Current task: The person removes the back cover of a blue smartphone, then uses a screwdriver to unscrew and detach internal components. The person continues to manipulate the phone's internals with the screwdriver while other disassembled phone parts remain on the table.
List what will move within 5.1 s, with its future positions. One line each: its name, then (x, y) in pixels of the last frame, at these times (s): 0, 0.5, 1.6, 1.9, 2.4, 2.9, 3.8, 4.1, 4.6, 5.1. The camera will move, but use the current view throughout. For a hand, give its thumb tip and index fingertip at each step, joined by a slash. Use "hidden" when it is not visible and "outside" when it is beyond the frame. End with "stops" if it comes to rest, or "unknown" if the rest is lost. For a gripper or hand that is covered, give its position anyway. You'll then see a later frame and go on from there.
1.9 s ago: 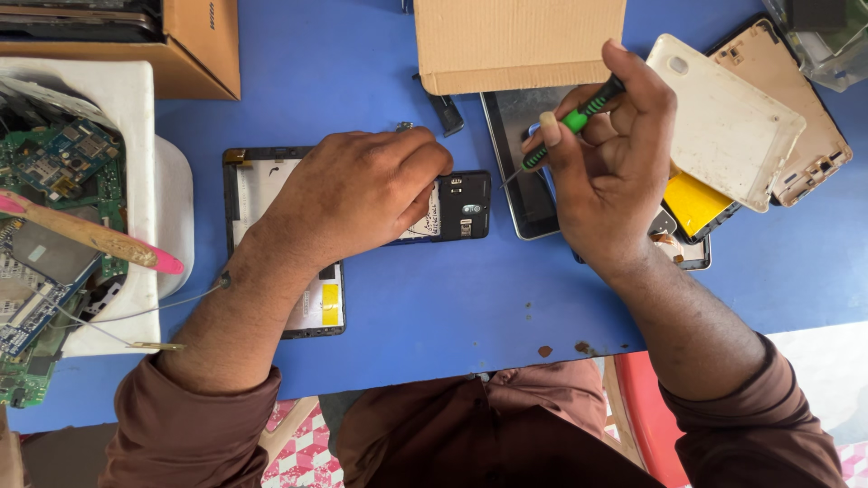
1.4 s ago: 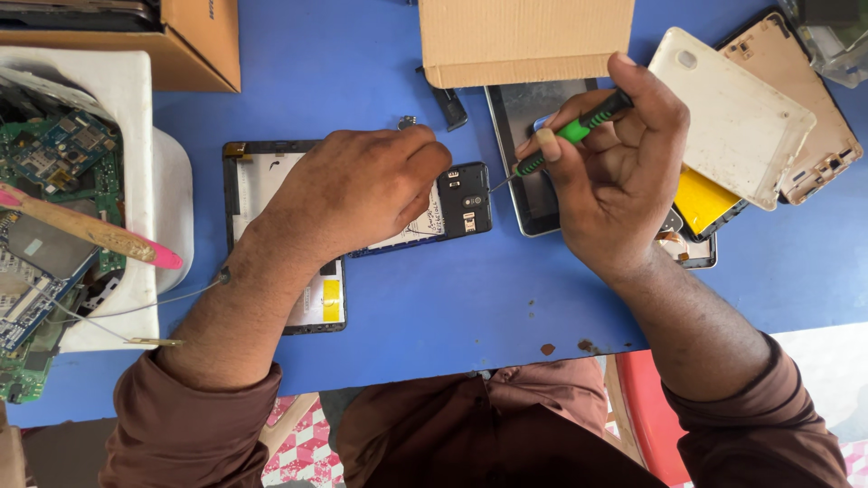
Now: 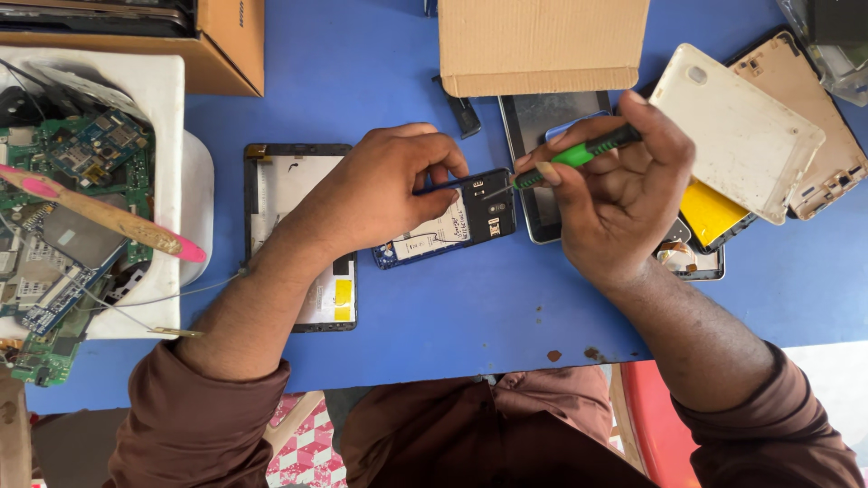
green and black screwdriver: (567, 159) (519, 178) (505, 187) (504, 187) (503, 189) (493, 195) (475, 219) (497, 201) (571, 153) (552, 190)
left hand: (453, 201)/(457, 177) (448, 199)/(438, 194) (457, 213)/(441, 172) (457, 213)/(440, 169) (459, 211)/(439, 173) (458, 210)/(437, 176) (459, 210)/(436, 179) (461, 213)/(435, 180) (461, 284)/(438, 172) (463, 273)/(450, 175)
right hand: (556, 159)/(627, 104) (505, 189)/(551, 127) (493, 197)/(534, 140) (494, 196)/(534, 140) (493, 197)/(531, 142) (489, 202)/(508, 150) (471, 246)/(478, 207) (509, 205)/(515, 159) (563, 154)/(630, 98) (538, 175)/(557, 134)

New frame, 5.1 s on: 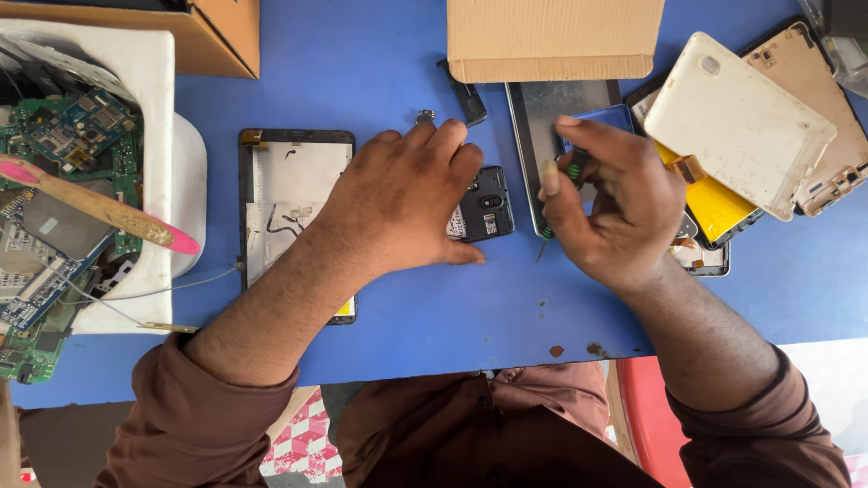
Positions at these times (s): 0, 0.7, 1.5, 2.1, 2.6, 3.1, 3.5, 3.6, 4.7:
blue smartphone with exposed internals: (454, 214) (455, 197) (448, 168) (451, 173) (472, 177) stops
green and black screwdriver: (570, 183) (583, 158) (620, 196) (576, 225) (590, 170) (568, 185) (559, 188) stops
left hand: (469, 266)/(458, 163) (481, 230)/(451, 154) (488, 190)/(465, 137) (498, 202)/(470, 123) (504, 209)/(472, 97) (504, 209)/(474, 94) (507, 208)/(471, 90) (508, 208)/(471, 89) (506, 197)/(473, 101)
right hand: (555, 168)/(579, 124) (600, 118)/(636, 84) (611, 221)/(697, 176) (554, 262)/(619, 250) (583, 139)/(580, 114) (549, 178)/(520, 138) (534, 182)/(509, 140) (535, 180)/(507, 138) (532, 188)/(512, 141)

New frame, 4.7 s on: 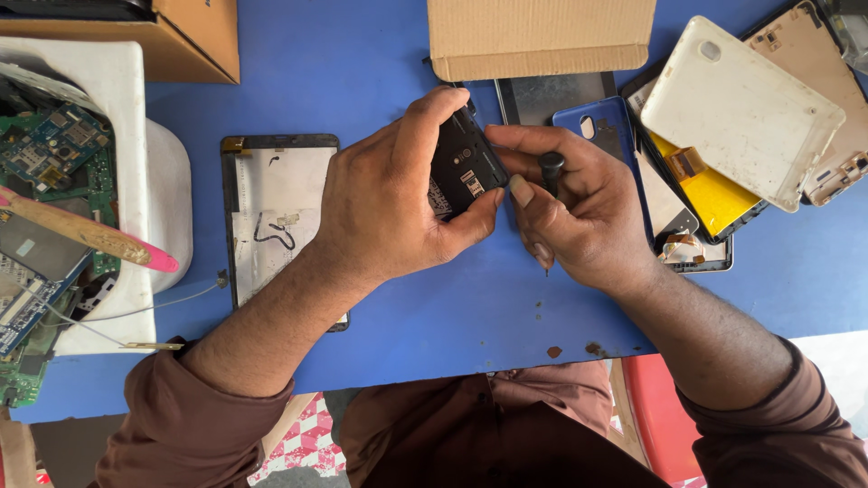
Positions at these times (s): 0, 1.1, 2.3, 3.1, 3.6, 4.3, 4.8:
blue smartphone with exposed internals: (457, 172) (458, 188) (494, 184) (488, 187) (495, 187) (498, 187) (502, 185)
green and black screwdriver: (551, 187) (557, 186) (560, 202) (560, 207) (564, 210) (564, 218) (562, 228)
left hand: (498, 194)/(458, 97) (463, 190)/(452, 162) (495, 246)/(488, 86) (509, 244)/(499, 84) (516, 243)/(501, 95) (517, 250)/(516, 98) (518, 245)/(518, 106)
right hand: (524, 185)/(502, 136) (497, 176)/(523, 122) (518, 206)/(537, 107) (517, 202)/(534, 109) (523, 209)/(545, 109) (526, 215)/(548, 122) (529, 220)/(569, 135)

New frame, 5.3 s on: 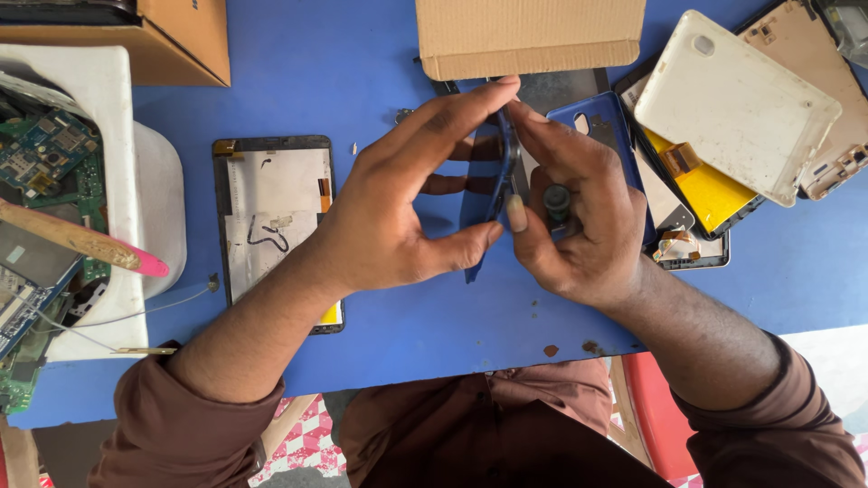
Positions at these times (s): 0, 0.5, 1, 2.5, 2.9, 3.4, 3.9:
blue smartphone with exposed internals: (491, 183) (461, 168) (465, 167) (462, 181) (465, 182) (461, 177) (463, 174)
green and black screwdriver: (557, 216) (611, 161) (626, 167) (591, 184) (586, 191) (552, 206) (581, 187)
left hand: (502, 234)/(499, 85) (435, 161)/(486, 101) (451, 153)/(488, 96) (452, 153)/(490, 130) (450, 156)/(484, 132) (451, 154)/(477, 126) (447, 153)/(474, 128)
right hand: (517, 196)/(548, 124) (701, 142)/(648, 117) (692, 210)/(703, 139) (636, 220)/(657, 165) (625, 231)/(648, 171) (534, 227)/(584, 174) (572, 202)/(647, 149)

